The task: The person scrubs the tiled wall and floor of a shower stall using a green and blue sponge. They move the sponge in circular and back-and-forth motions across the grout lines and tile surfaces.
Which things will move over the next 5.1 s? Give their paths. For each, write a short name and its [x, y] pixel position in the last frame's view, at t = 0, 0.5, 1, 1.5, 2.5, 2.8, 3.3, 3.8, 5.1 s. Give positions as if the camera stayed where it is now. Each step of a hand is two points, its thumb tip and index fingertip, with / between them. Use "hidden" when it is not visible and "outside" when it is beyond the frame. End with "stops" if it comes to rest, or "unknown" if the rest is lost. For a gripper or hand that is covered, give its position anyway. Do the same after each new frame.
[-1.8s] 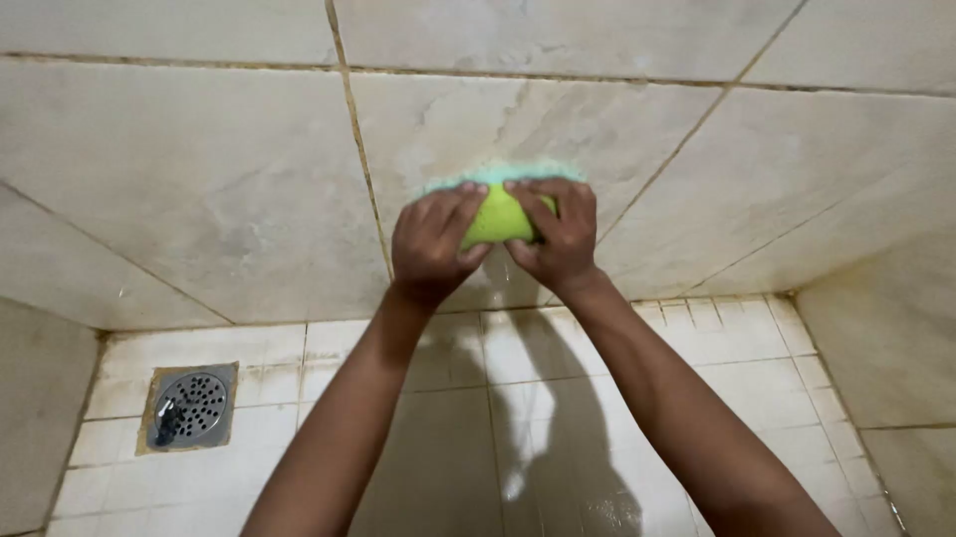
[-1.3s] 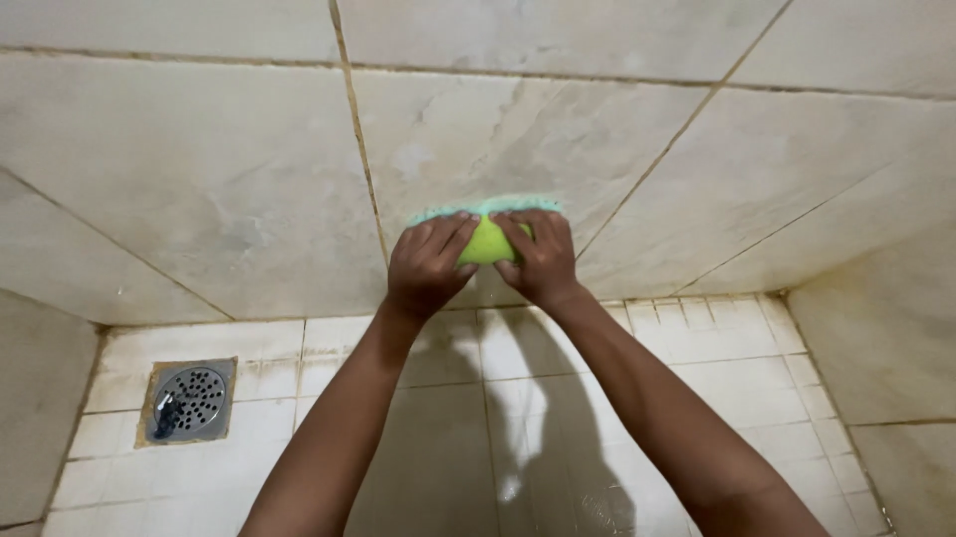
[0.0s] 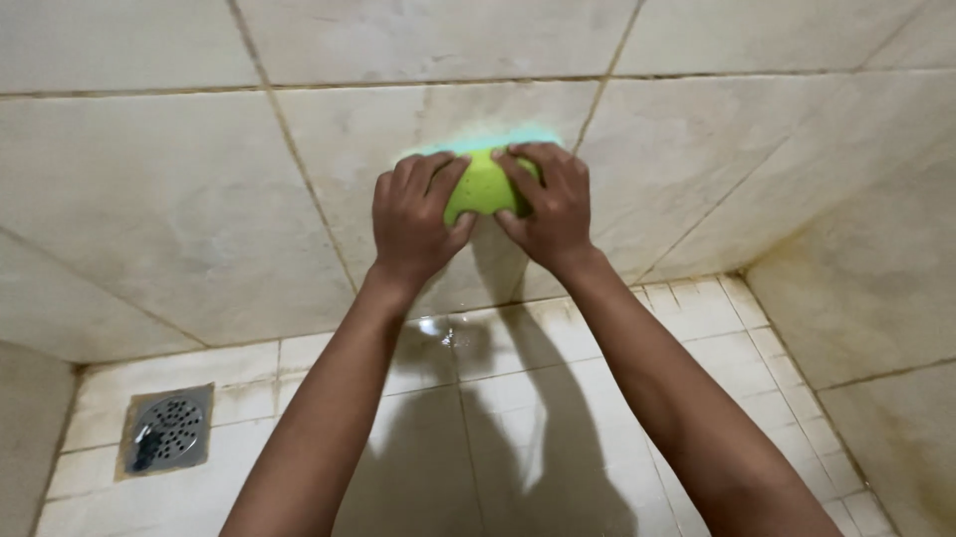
green and blue sponge: [482, 176] [525, 148] [521, 177] [452, 210] [398, 188] [375, 224] [491, 156] [604, 151] [608, 205]
left hand: [469, 210]/[465, 159] [510, 195]/[505, 137] [501, 222]/[506, 169] [431, 241]/[444, 198] [380, 199]/[382, 164] [357, 243]/[358, 208] [484, 189]/[471, 134] [588, 186]/[602, 133] [590, 222]/[619, 200]
right hand: [499, 206]/[497, 156] [532, 183]/[538, 134] [536, 205]/[539, 162] [471, 246]/[462, 200] [417, 209]/[414, 169] [403, 254]/[383, 207] [514, 192]/[509, 141] [626, 186]/[636, 137] [608, 233]/[627, 193]

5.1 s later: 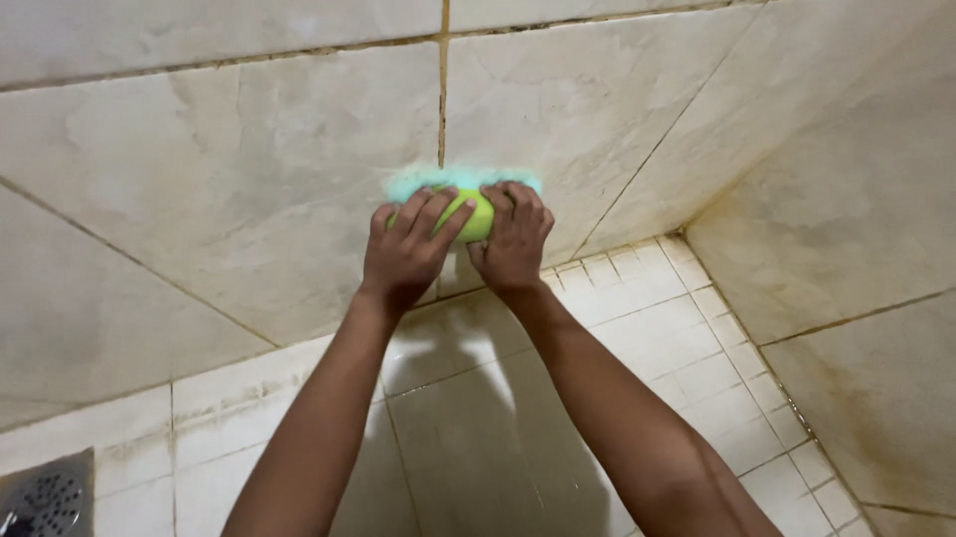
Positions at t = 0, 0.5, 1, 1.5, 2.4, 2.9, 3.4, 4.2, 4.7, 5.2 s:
green and blue sponge: [463, 204] [406, 235] [150, 370] [109, 439] [58, 501] [82, 480] [185, 395] [311, 254] [284, 220] [286, 260]
left hand: [441, 228]/[469, 201] [384, 261]/[418, 226] [133, 415]/[103, 350] [96, 493]/[60, 420] outside [71, 536]/[2, 490] [169, 431]/[144, 375] [313, 299]/[281, 236] [289, 260]/[256, 214] [295, 303]/[262, 253]
right hand: [477, 233]/[484, 187] [440, 267]/[439, 214] [206, 400]/[173, 342] [169, 450]/[123, 400] [128, 489]/[75, 451] [146, 472]/[94, 430] [236, 417]/[198, 364] [355, 280]/[319, 231] [323, 257]/[291, 217] [322, 279]/[286, 235]

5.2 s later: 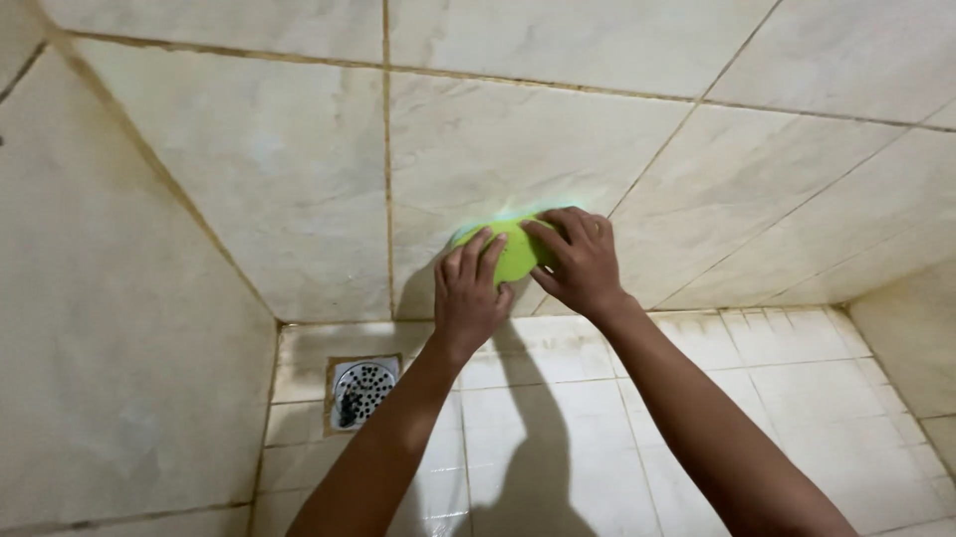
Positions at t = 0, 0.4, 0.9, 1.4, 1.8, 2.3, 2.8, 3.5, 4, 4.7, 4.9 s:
green and blue sponge: [514, 245] [517, 222] [517, 204] [519, 184] [487, 243] [471, 240] [472, 234] [463, 228] [469, 235] [469, 189] [462, 183]
left hand: [502, 283]/[501, 235] [496, 262]/[504, 212] [502, 242]/[511, 195] [495, 226]/[510, 181] [467, 283]/[481, 239] [450, 279]/[464, 233] [451, 269]/[455, 218] [445, 265]/[442, 217] [448, 271]/[459, 221] [443, 232]/[441, 177] [441, 225]/[442, 165]
right hand: [536, 265]/[529, 223] [530, 252]/[528, 212] [529, 231]/[529, 194] [540, 217]/[541, 172] [504, 275]/[496, 233] [490, 270]/[481, 230] [493, 265]/[483, 224] [483, 258]/[474, 218] [491, 261]/[479, 224] [486, 223]/[490, 180] [476, 216]/[477, 175]

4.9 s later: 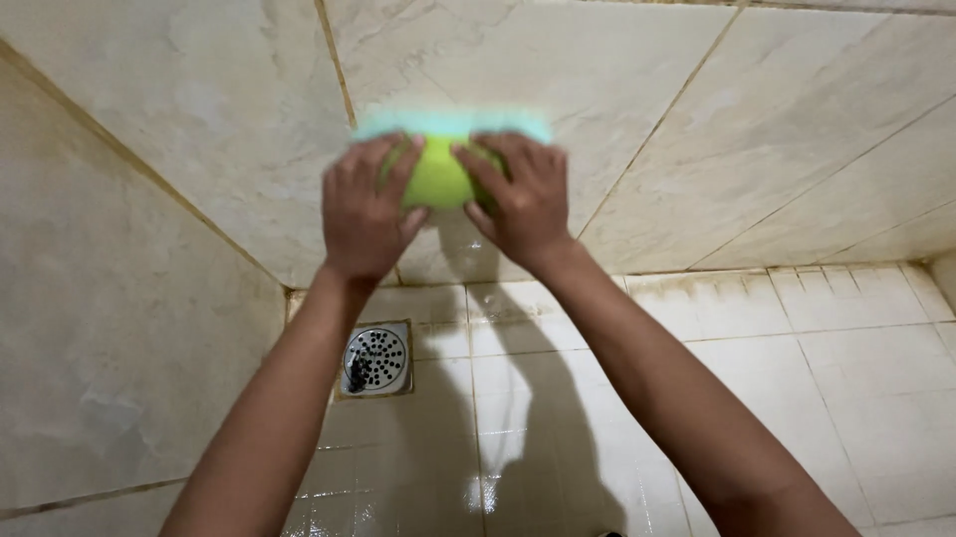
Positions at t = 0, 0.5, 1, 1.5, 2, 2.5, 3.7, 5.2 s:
green and blue sponge: [445, 160] [477, 115] [464, 204] [468, 169] [480, 158] [485, 202] [426, 211] [423, 214]
left hand: [427, 207]/[416, 140] [459, 166]/[436, 90] [443, 244]/[444, 185] [445, 194]/[443, 146] [458, 206]/[445, 142] [464, 249]/[458, 189] [410, 256]/[403, 197] [413, 257]/[400, 205]
right hand: [466, 197]/[459, 150] [503, 163]/[500, 99] [488, 236]/[472, 192] [489, 204]/[481, 158] [511, 191]/[499, 145] [507, 236]/[498, 191] [457, 240]/[435, 201] [448, 229]/[427, 203]

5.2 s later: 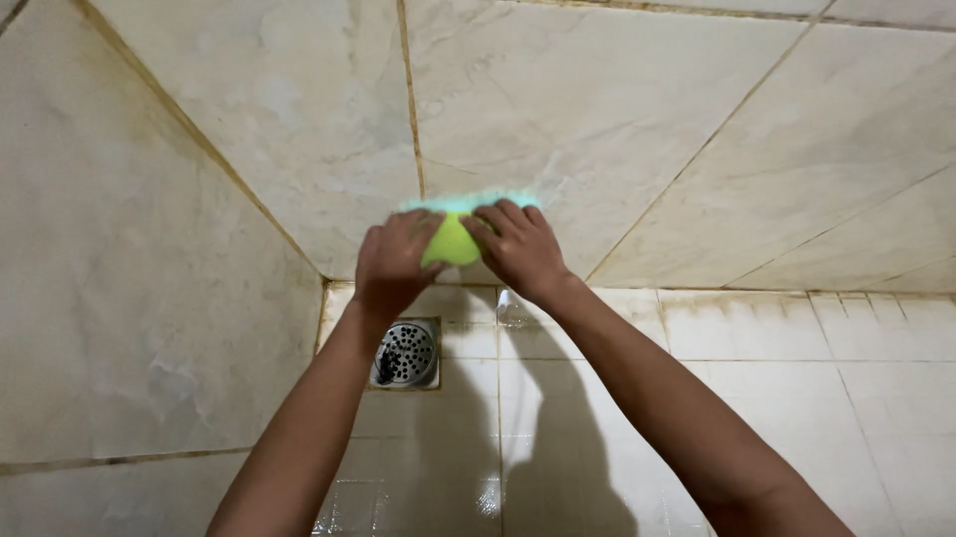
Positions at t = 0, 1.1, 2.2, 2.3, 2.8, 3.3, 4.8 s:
green and blue sponge: [462, 227] [506, 238] [492, 207] [500, 145] [494, 189] [473, 219] [388, 226]
left hand: [450, 269]/[440, 218] [436, 237]/[422, 191] [397, 233]/[404, 174] [398, 231]/[404, 173] [401, 238]/[405, 179] [388, 233]/[386, 181] [329, 235]/[293, 197]
right hand: [485, 242]/[466, 217] [523, 251]/[502, 227] [515, 206]/[498, 192] [526, 164]/[520, 136] [518, 194]/[504, 178] [495, 226]/[468, 203] [419, 234]/[387, 216]

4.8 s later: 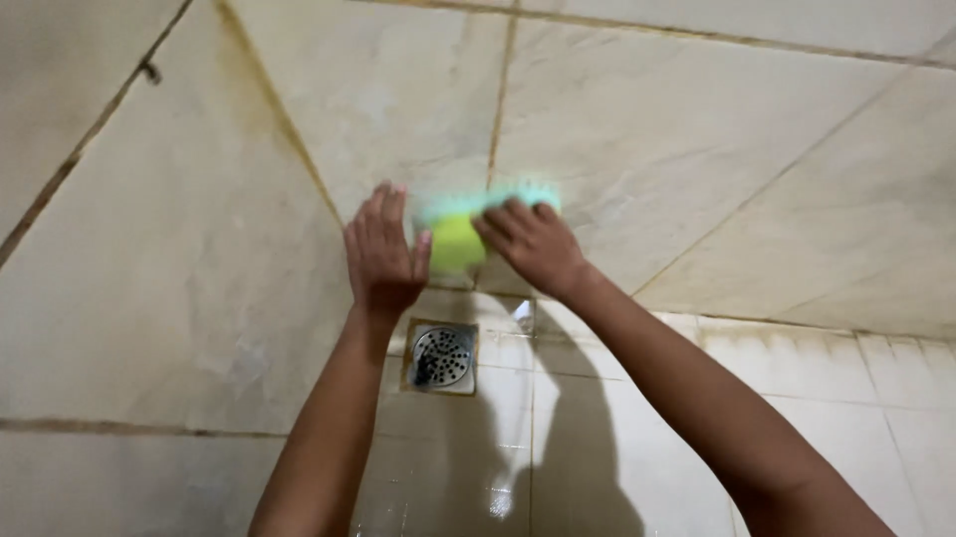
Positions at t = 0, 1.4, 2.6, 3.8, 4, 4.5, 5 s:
green and blue sponge: [476, 227] [593, 266] [621, 203] [793, 102] [790, 15] outside outside
left hand: [423, 231]/[397, 190] [575, 303]/[588, 237] [592, 233]/[597, 181] [748, 138]/[783, 79] [747, 73]/outside outside outside
right hand: [505, 238]/[478, 217] [617, 285]/[609, 251] [636, 232]/[655, 181] [809, 132]/[848, 75] [806, 55]/outside outside outside

